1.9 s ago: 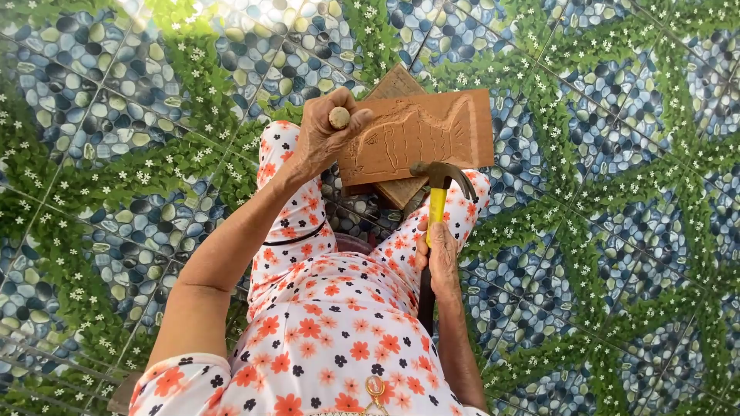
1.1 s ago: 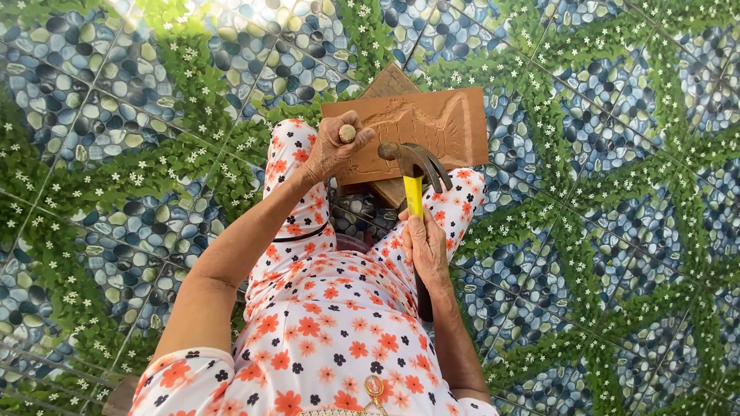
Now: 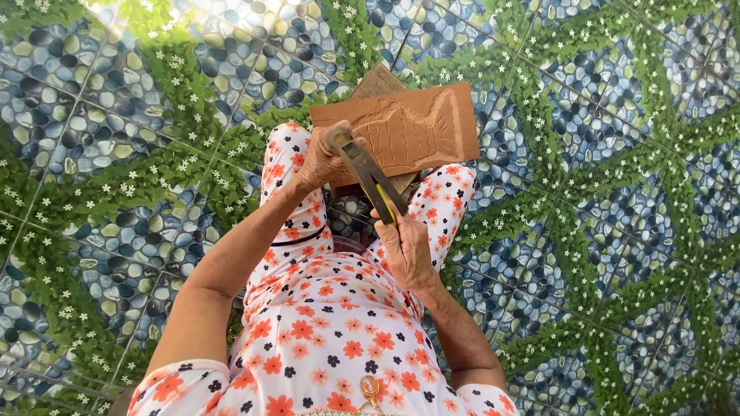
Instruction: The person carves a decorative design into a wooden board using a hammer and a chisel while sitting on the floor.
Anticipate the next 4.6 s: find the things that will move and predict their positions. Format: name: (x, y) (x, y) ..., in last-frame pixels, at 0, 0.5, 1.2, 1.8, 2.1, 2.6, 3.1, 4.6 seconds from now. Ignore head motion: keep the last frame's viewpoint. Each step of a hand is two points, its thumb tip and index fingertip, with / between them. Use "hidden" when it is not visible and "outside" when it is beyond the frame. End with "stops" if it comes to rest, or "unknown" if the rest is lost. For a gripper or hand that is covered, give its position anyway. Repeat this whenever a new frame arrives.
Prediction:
claw hammer with yellow and black handle: (387, 208) (399, 210) (398, 196) (409, 197) (413, 203) (407, 210) (366, 248) (358, 258)
wood-handled chisel: (336, 143) (342, 149) (339, 147) (325, 138) (311, 145) (312, 150) (324, 176) (319, 179)
left hand: (362, 134)/(335, 153) (364, 144)/(342, 155) (359, 144)/(354, 148) (351, 124)/(337, 140) (330, 126)/(322, 147) (336, 140)/(325, 150) (340, 172)/(332, 171) (331, 171)/(325, 166)
right hand: (383, 222)/(377, 209) (397, 220)/(383, 213) (397, 208)/(382, 209) (406, 207)/(393, 208) (412, 214)/(398, 215) (405, 219)/(391, 221) (359, 257)/(361, 243) (355, 269)/(357, 254)

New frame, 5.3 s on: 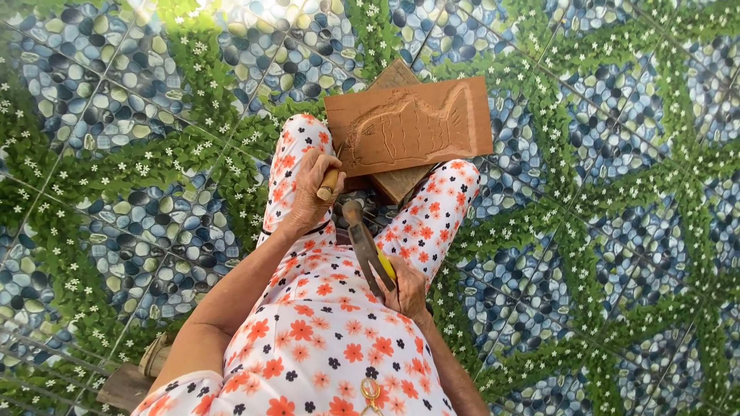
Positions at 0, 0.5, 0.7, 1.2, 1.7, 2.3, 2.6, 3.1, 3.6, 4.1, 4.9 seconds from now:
claw hammer with yellow and black handle: (385, 268) (369, 249) (371, 255) (366, 244) (368, 254) (367, 247) (365, 242) (368, 253) (418, 232) (426, 217) (416, 177)
wood-handled chisel: (333, 174) (336, 174) (338, 172) (338, 170) (339, 166) (343, 168) (342, 165) (342, 165) (329, 150) (338, 135) (344, 132)
left hand: (344, 173)/(338, 165) (345, 170)/(337, 164) (349, 168)/(341, 161) (348, 169)/(341, 161) (349, 166)/(342, 156) (352, 164)/(346, 155) (352, 162)/(347, 154) (351, 162)/(344, 153) (344, 151)/(333, 141) (360, 144)/(345, 132) (364, 140)/(346, 139)
right hand: (379, 276)/(383, 258) (368, 258)/(369, 248) (364, 266)/(369, 250) (364, 250)/(366, 239) (363, 263)/(366, 250) (360, 255)/(368, 244) (361, 250)/(368, 239) (363, 261)/(368, 247) (416, 243)/(402, 242) (422, 229)/(409, 231) (416, 189)/(403, 197)

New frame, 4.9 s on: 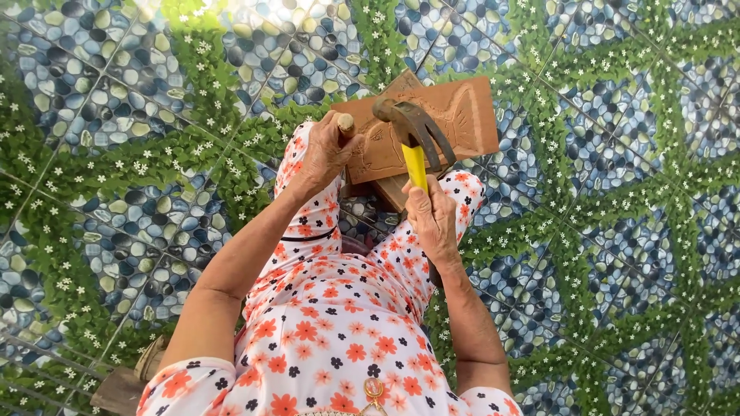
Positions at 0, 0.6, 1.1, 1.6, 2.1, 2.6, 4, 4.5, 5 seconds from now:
claw hammer with yellow and black handle: (417, 173) (400, 171) (418, 175) (432, 161) (446, 164) (446, 173) (430, 165) (427, 171) (448, 174)
wood-handled chisel: (346, 128) (351, 136) (357, 135) (361, 136) (366, 142) (362, 141) (366, 141) (363, 144) (365, 137)
left hand: (366, 137)/(347, 135) (369, 138)/(357, 139) (369, 143)/(356, 140) (373, 145)/(361, 138) (379, 150)/(367, 141) (378, 150)/(362, 145) (381, 150)/(371, 139) (379, 150)/(372, 143) (381, 146)/(371, 137)
right hand: (417, 185)/(404, 194) (402, 180)/(395, 184) (422, 184)/(406, 186) (436, 178)/(424, 184) (445, 176)/(436, 176) (445, 186)/(447, 191) (433, 181)/(435, 191) (432, 182)/(430, 190) (453, 185)/(442, 193)

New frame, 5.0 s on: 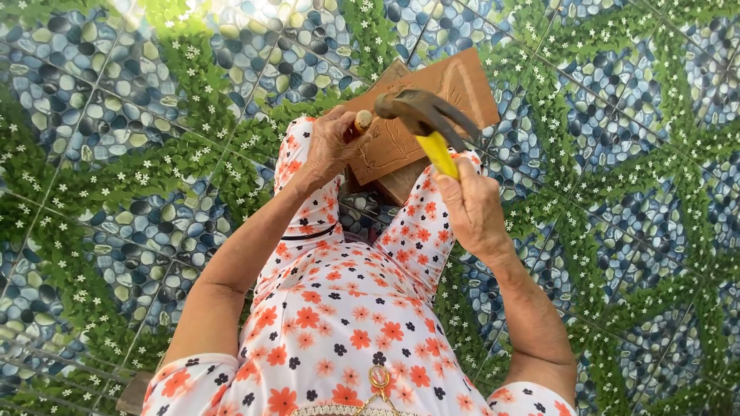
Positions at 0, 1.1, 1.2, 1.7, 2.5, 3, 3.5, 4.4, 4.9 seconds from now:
claw hammer with yellow and black handle: (441, 157) (473, 182) (464, 188) (430, 209) (424, 207) (420, 211) (429, 209) (490, 188) (456, 193)
wood-handled chisel: (356, 128) (320, 110) (310, 114) (307, 122) (334, 132) (356, 112) (367, 120) (367, 124) (349, 116)
left hand: (373, 136)/(362, 127) (326, 106)/(321, 95) (307, 106)/(306, 96) (292, 114)/(299, 104) (358, 128)/(345, 122) (374, 121)/(359, 111) (374, 133)/(367, 122) (377, 133)/(366, 127) (364, 127)/(350, 123)
right hand: (447, 169)/(437, 178) (474, 187)/(454, 192) (462, 196)/(445, 201) (423, 214)/(415, 218) (414, 208)/(412, 222) (411, 213)/(410, 224) (421, 212)/(417, 226) (475, 194)/(460, 188) (447, 203)/(436, 203)

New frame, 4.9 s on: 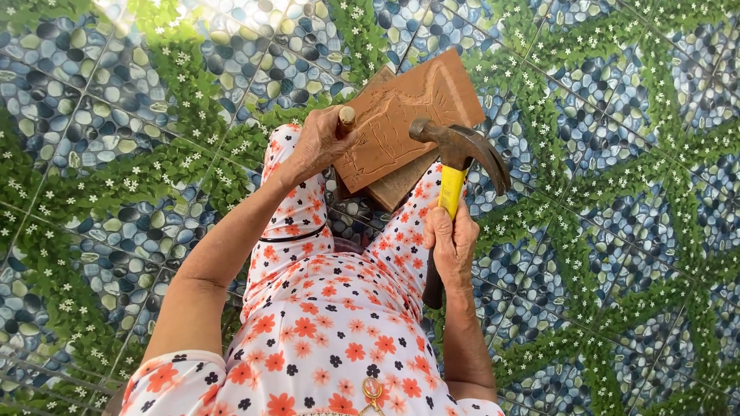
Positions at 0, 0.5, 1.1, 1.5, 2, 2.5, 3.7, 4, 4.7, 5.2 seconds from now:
claw hammer with yellow and black handle: (449, 199) (432, 196) (420, 195) (436, 196) (451, 199) (467, 179) (476, 144) (477, 151) (408, 186) (490, 250)
wood-handled chisel: (345, 122) (361, 135) (366, 140) (368, 140) (369, 138) (362, 139) (312, 115) (317, 119) (324, 114) (322, 113)
left hand: (359, 133)/(345, 130) (386, 129)/(371, 138) (386, 131)/(367, 138) (378, 126)/(369, 139) (385, 122)/(371, 138) (381, 124)/(366, 139) (322, 123)/(317, 102) (326, 127)/(321, 108) (335, 121)/(330, 103) (332, 121)/(326, 103)
right hand: (440, 208)/(428, 209) (420, 204)/(417, 196) (414, 202)/(420, 190) (426, 201)/(427, 189) (433, 202)/(434, 193) (453, 185)/(446, 192) (470, 126)/(483, 130) (471, 134)/(484, 138) (414, 173)/(400, 179) (473, 254)/(469, 246)

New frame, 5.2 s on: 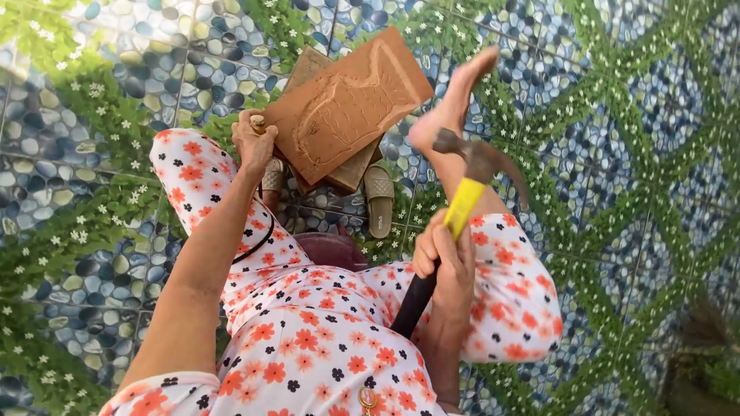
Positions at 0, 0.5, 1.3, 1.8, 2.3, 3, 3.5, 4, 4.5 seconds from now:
claw hammer with yellow and black handle: (458, 217) (431, 185) (378, 195) (384, 178) (371, 176) (352, 167) (358, 171) (374, 167) (394, 174)
wood-handled chisel: (259, 125) (243, 123) (291, 110) (292, 112) (294, 116) (303, 125) (306, 125) (307, 126) (293, 119)
left hand: (272, 130)/(260, 113) (255, 120)/(240, 111) (316, 94)/(298, 115) (321, 101)/(302, 116) (321, 105)/(304, 117) (327, 116)/(311, 123) (326, 121)/(308, 127) (321, 111)/(308, 126) (319, 104)/(303, 118)
right hand: (442, 225)/(437, 219) (419, 196)/(414, 190) (367, 206)/(364, 202) (369, 194)/(368, 184) (357, 187)/(357, 176) (348, 179)/(351, 168) (352, 182)/(354, 183) (367, 176)/(368, 179) (380, 186)/(380, 190)

